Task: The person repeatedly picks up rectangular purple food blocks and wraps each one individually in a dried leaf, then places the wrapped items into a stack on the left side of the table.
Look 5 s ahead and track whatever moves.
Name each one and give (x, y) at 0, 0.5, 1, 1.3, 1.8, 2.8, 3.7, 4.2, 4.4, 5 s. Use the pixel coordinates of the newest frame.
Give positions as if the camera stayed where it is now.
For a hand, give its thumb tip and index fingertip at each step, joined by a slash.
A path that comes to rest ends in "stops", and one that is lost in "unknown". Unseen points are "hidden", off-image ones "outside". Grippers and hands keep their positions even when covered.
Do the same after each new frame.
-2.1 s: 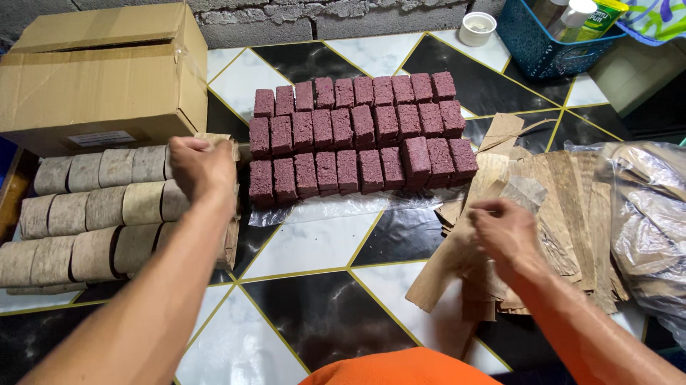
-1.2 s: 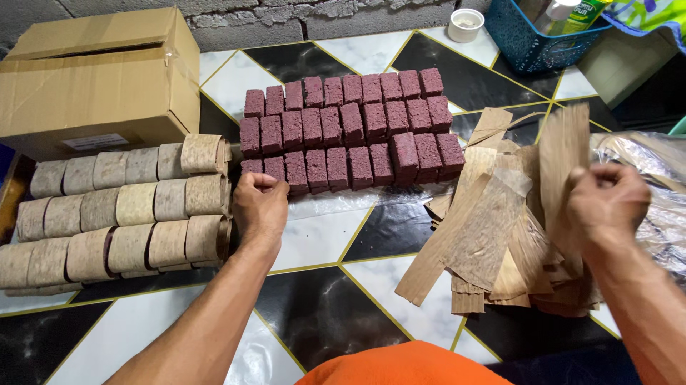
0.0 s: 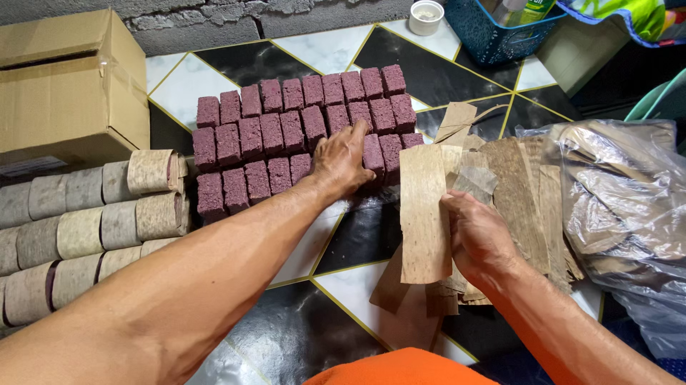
tan dried leaf wrapper: (424, 214) (395, 200) (366, 202) (357, 184) (355, 195) (350, 204) (318, 211) (339, 191) (350, 188) (383, 220)
left hand: (371, 178)/(363, 130) (348, 142)/(345, 133) (352, 199)/(349, 202) (330, 190)/(322, 183) (346, 208)/(340, 210) (361, 209)/(361, 203) (326, 204)/(330, 200) (348, 186)/(349, 181) (363, 185)/(359, 181) (339, 186)/(353, 155)
right hand: (446, 198)/(437, 192) (418, 193)/(410, 189) (402, 181)/(403, 166) (409, 175)/(425, 164) (383, 188)/(379, 202) (371, 206)/(379, 216) (488, 135)/(485, 132) (426, 156)/(414, 164) (395, 181)/(384, 200) (396, 201)/(393, 210)

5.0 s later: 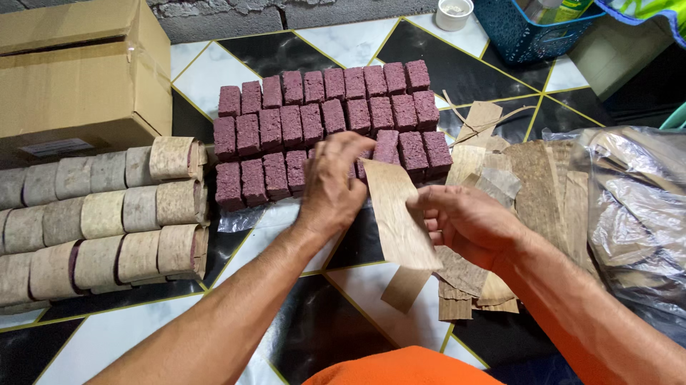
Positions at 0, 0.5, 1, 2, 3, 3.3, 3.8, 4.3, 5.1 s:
tan dried leaf wrapper: (400, 214) (415, 222) (423, 191) (386, 212) (333, 202) (327, 198) (341, 203) (356, 233) (335, 236)
purple food block: (386, 147) (386, 147) (385, 143) (376, 191) (334, 194) (337, 194) (344, 194) (360, 226) (339, 232)
left hand: (356, 178)/(372, 148) (360, 141)/(362, 132) (385, 150)/(370, 127) (397, 196)/(368, 174) (330, 176)/(336, 173) (333, 176)/(338, 171) (347, 188)/(351, 184) (357, 239)/(362, 219) (337, 204)/(346, 209)
right hand: (414, 196)/(410, 205) (434, 234)/(438, 239) (438, 209)/(438, 195) (403, 188)/(388, 198) (390, 216)/(366, 202) (379, 211)/(365, 206) (370, 204)/(382, 199) (387, 180)/(382, 175) (349, 263)/(345, 205)

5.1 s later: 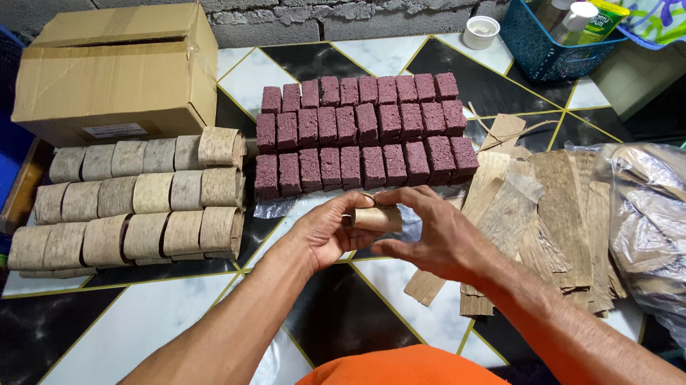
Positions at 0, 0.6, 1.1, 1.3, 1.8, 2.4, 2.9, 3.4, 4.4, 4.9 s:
tan dried leaf wrapper: (376, 217) (391, 203) (302, 161) (206, 135) (183, 138) (183, 140) (195, 142) stops
purple food block: (376, 217) (393, 203) (309, 164) (211, 139) (185, 143) (185, 146) hidden hidden hidden hidden
dried leaf wrapper with gray tip: (504, 219) (504, 219) (504, 219) (504, 219) (504, 219) (504, 219) (504, 219) (504, 219) (463, 186) (406, 193)
left hand: (368, 198)/(375, 204) (379, 200)/(371, 197) (300, 162)/(285, 149) (204, 140)/(186, 134) (185, 142)/(164, 137) (180, 154)/(170, 145) (199, 138)/(185, 131) (300, 188)/(297, 184) (411, 173)/(405, 190) (410, 195)/(406, 189)
right hand: (378, 252)/(377, 198) (412, 190)/(410, 190) (403, 191)/(395, 193) (408, 202)/(399, 202) (403, 208)/(397, 210) (402, 207)/(395, 209) (421, 226)/(417, 225) (487, 224)/(539, 217) (495, 170)/(490, 178) (429, 196)/(428, 202)

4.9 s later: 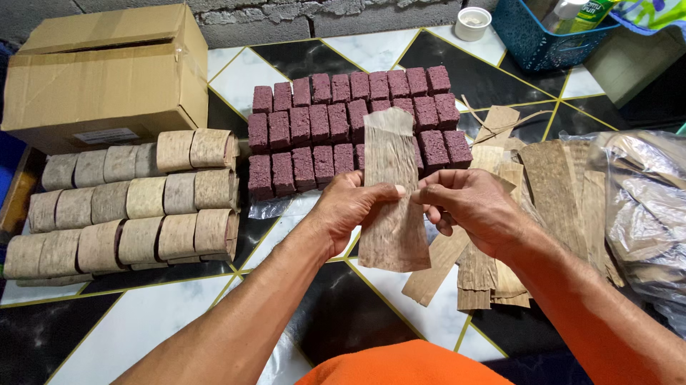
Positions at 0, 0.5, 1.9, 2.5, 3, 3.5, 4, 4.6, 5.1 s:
dried leaf wrapper with gray tip: (392, 190) (389, 192) (377, 225) (370, 197) (378, 185) (399, 224) (449, 188) (484, 183) (483, 179)
narrow pale leaf strip: hidden hidden (490, 169) (539, 118) (513, 126) stops
left hand: (400, 192)/(397, 186) (402, 203)/(396, 200) (366, 242)/(367, 238) (358, 224)/(363, 216) (364, 220)/(368, 221) (350, 203)/(370, 177) (359, 170)/(377, 150) (430, 176)/(433, 111) (429, 177)/(433, 113)
right hand: (420, 193)/(419, 198) (410, 199)/(415, 208) (492, 167)/(491, 168) (521, 141)/(525, 143) (483, 132)/(468, 155) (399, 207)/(389, 217) (460, 189)/(458, 192) (493, 191)/(492, 188) (492, 185)/(491, 185)

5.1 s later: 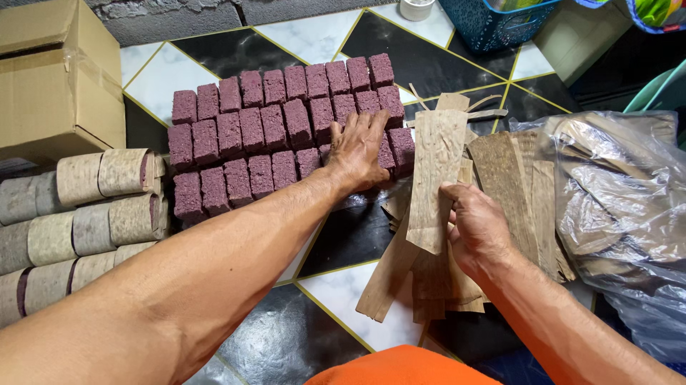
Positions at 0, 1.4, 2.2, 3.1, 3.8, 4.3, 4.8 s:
dried leaf wrapper with gray tip: (435, 182) (385, 220) (338, 222) (314, 206) (338, 230) (324, 248) (316, 253)
purple food block: (384, 153) (371, 196) (337, 208) (312, 195) (336, 231) (325, 247) (317, 252)
left hand: (385, 178)/(383, 110) (380, 225)/(369, 143) (331, 192)/(331, 197) (311, 190)/(322, 186) (331, 251)/(344, 223) (330, 237)/(338, 210) (313, 221)/(328, 217)
right hand: (446, 187)/(445, 185) (399, 201)/(377, 195) (358, 203)/(343, 204) (341, 204)/(349, 203) (368, 183)/(362, 176) (341, 230)/(328, 216) (336, 277)/(324, 222)

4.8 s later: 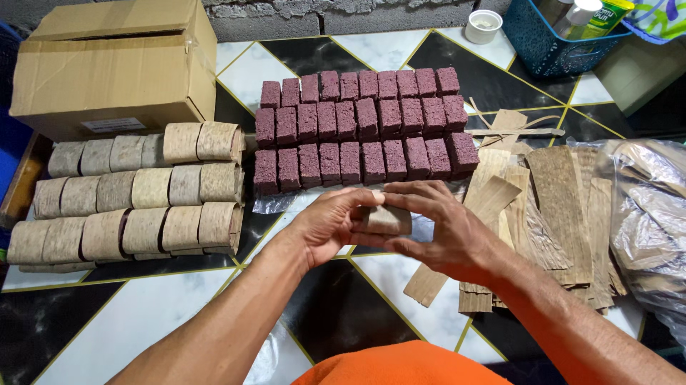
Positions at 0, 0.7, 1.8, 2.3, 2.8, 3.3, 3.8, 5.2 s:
dried leaf wrapper with gray tip: (382, 219) (375, 205) (148, 141) stops
purple food block: (382, 219) (376, 205) (151, 142) (153, 144) hidden hidden hidden hidden
wide brown dried leaf: (560, 209) (560, 209) (560, 209) (560, 209) (560, 209) (560, 209) (560, 209) (479, 219)
left hand: (377, 195)/(386, 197) (363, 203)/(356, 183) (147, 141)/(132, 137) (149, 153)/(138, 148) (140, 141)/(125, 137) (263, 161)/(263, 161) (317, 183)/(316, 183) (428, 162)/(425, 136)
right hand: (391, 249)/(385, 198) (384, 196)/(387, 184) (380, 198)/(375, 197) (380, 197)/(375, 196) (388, 203)/(382, 204) (472, 218)/(475, 210) (546, 210)/(589, 190) (499, 204)/(494, 209)

